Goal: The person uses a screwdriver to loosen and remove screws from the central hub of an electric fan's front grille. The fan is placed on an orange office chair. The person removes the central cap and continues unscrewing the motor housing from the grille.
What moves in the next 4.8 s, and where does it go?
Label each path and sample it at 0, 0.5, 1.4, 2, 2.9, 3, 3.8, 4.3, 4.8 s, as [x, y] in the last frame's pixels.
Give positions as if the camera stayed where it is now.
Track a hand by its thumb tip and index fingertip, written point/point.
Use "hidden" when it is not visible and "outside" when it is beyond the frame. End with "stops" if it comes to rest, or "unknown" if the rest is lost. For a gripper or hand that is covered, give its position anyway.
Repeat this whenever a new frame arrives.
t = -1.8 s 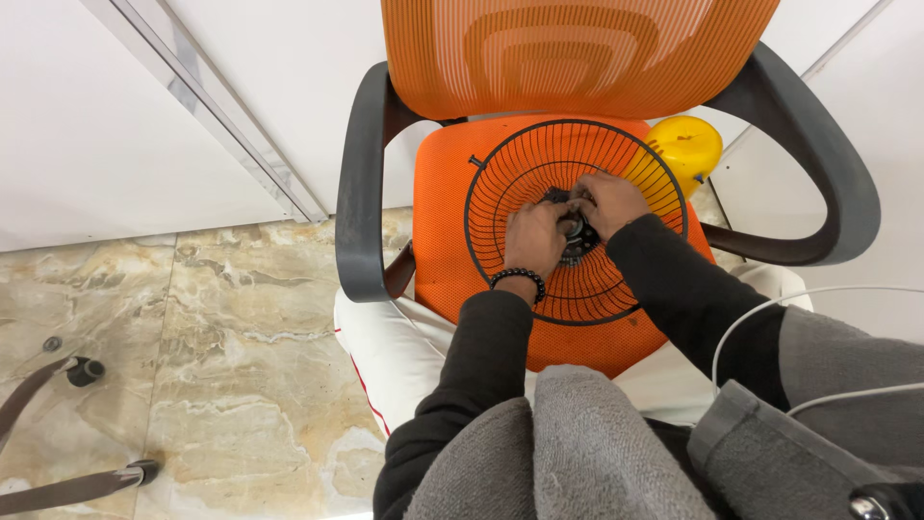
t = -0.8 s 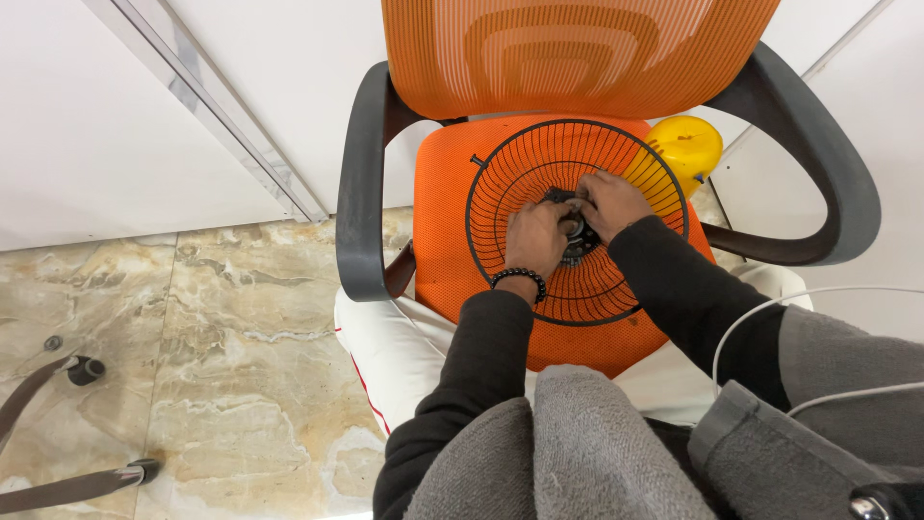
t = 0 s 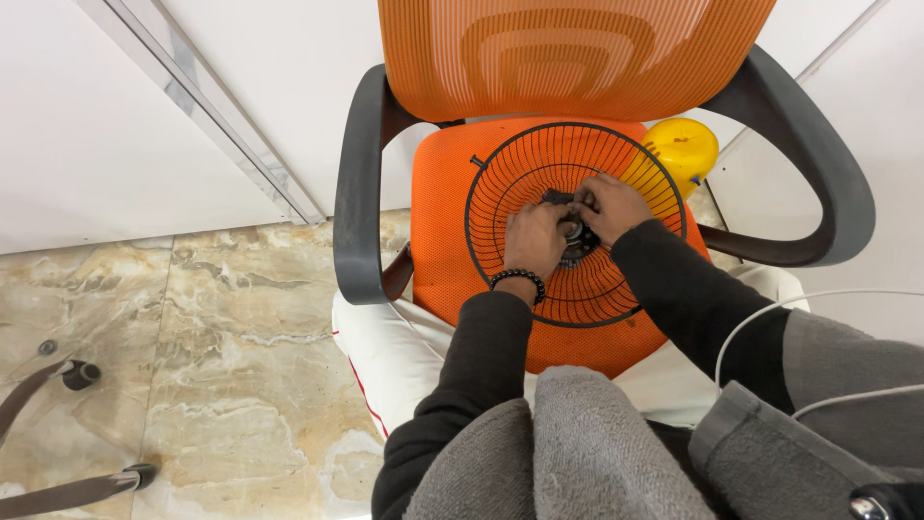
left hand: [567, 228]/[572, 214] [565, 223]/[568, 211] [567, 228]/[574, 211] [565, 228]/[568, 217] [563, 220]/[556, 208] [563, 221]/[557, 209] [571, 220]/[567, 207] [573, 222]/[571, 211] [575, 229]/[566, 193]
right hand: [582, 209]/[584, 198] [580, 208]/[579, 202] [583, 211]/[583, 197] [581, 211]/[579, 202] [690, 182]/[687, 182] [673, 200]/[657, 203] [612, 177]/[602, 177] [607, 199]/[602, 195] [626, 206]/[624, 198]

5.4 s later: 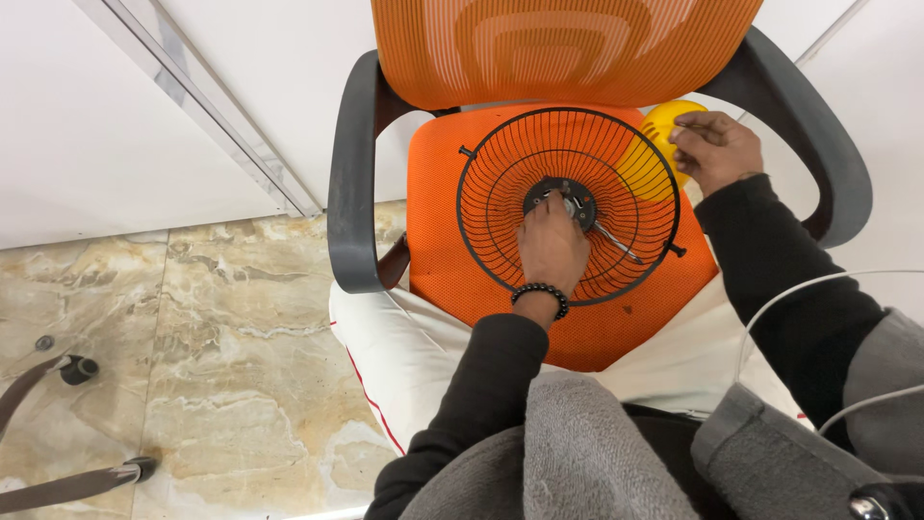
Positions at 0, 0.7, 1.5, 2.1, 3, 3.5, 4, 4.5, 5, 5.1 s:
left hand: [574, 224]/[554, 193] [585, 249]/[561, 207] [585, 252]/[564, 221] [583, 253]/[565, 222] [576, 255]/[565, 229] [577, 251]/[569, 223] [577, 250]/[570, 223] [582, 247]/[563, 201] [546, 226]/[547, 197] [544, 222]/[557, 198]
right hand: [677, 137]/[680, 125] [549, 200]/[552, 188] [538, 205]/[555, 198] [544, 207]/[554, 198] [544, 204]/[559, 198] [545, 209]/[554, 197] [546, 207]/[552, 199] [608, 137]/[599, 142] [637, 205]/[632, 208] [617, 206]/[611, 208]

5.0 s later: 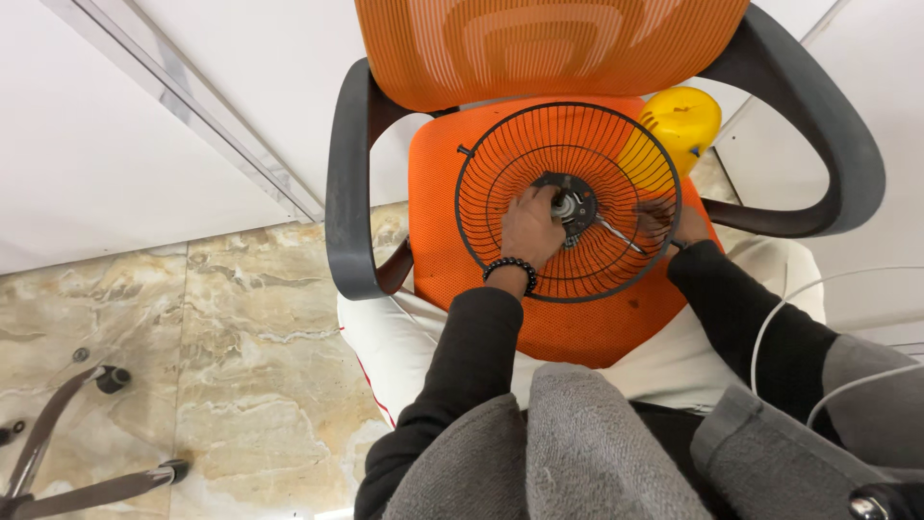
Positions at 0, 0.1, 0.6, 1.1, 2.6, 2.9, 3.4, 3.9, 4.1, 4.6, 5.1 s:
left hand: [551, 220]/[552, 190] [549, 215]/[562, 190] [556, 216]/[568, 190] [550, 232]/[560, 192] [506, 253]/[514, 243] [509, 255]/[520, 246] [502, 240]/[521, 240] [494, 245]/[513, 243] [494, 242]/[511, 240] [507, 251]/[520, 251] [509, 253]/[516, 248]
right hand: [647, 195]/[642, 199] [626, 197]/[620, 200] [629, 194]/[621, 195] [698, 159]/[700, 154] [557, 229]/[562, 207] [560, 218]/[567, 209] [554, 224]/[571, 216] [558, 223]/[565, 212] [562, 222]/[564, 214] [557, 222]/[559, 207] [553, 229]/[562, 210]

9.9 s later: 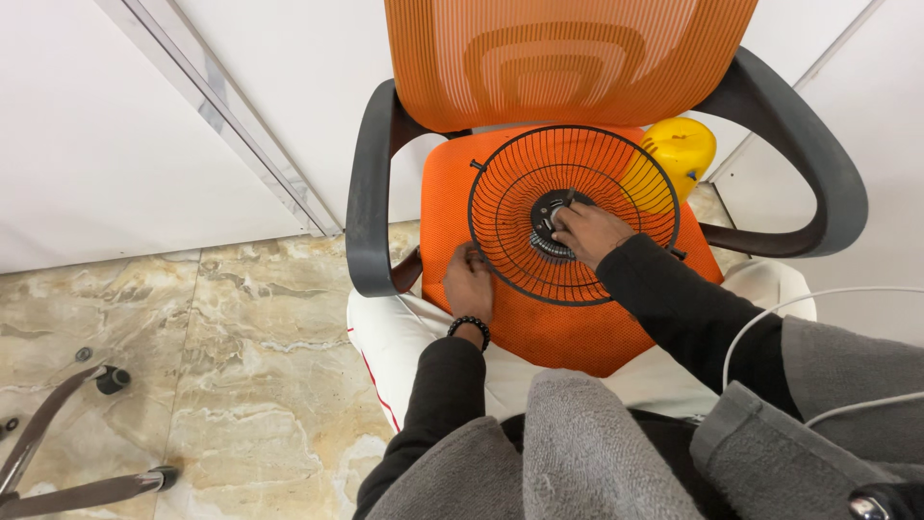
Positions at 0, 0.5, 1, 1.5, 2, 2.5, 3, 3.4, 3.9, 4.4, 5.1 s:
red and black screwdriver: hidden [602, 239] [606, 243] [660, 206] [682, 150] [624, 148] [582, 171] [579, 174] [579, 174] [571, 174] [577, 167]
left hand: [475, 260]/[476, 248] [547, 199]/[539, 180] [561, 235]/[562, 203] [562, 238]/[558, 204] [559, 235]/[560, 199] [550, 238]/[563, 201] [551, 235]/[558, 204] [567, 233]/[554, 223] [563, 233]/[569, 218] stops
right hand: [554, 238]/[564, 227] [699, 186]/[698, 181] [612, 249]/[611, 239] [675, 245]/[662, 233] [686, 193]/[672, 191] [590, 196]/[595, 184] [565, 216]/[566, 202] [557, 220]/[569, 204] [560, 197]/[569, 174] [556, 200]/[571, 179] [551, 198]/[573, 175]

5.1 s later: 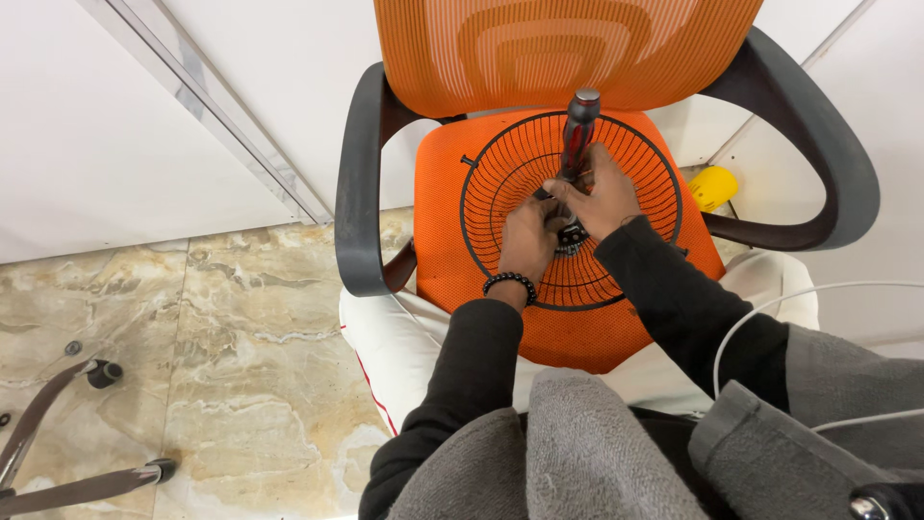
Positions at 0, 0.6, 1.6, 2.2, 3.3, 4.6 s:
right hand: [546, 189]/[569, 165] [553, 184]/[552, 167] [556, 192]/[558, 172] [554, 200]/[552, 176] [564, 190]/[555, 174] [557, 198]/[549, 181]

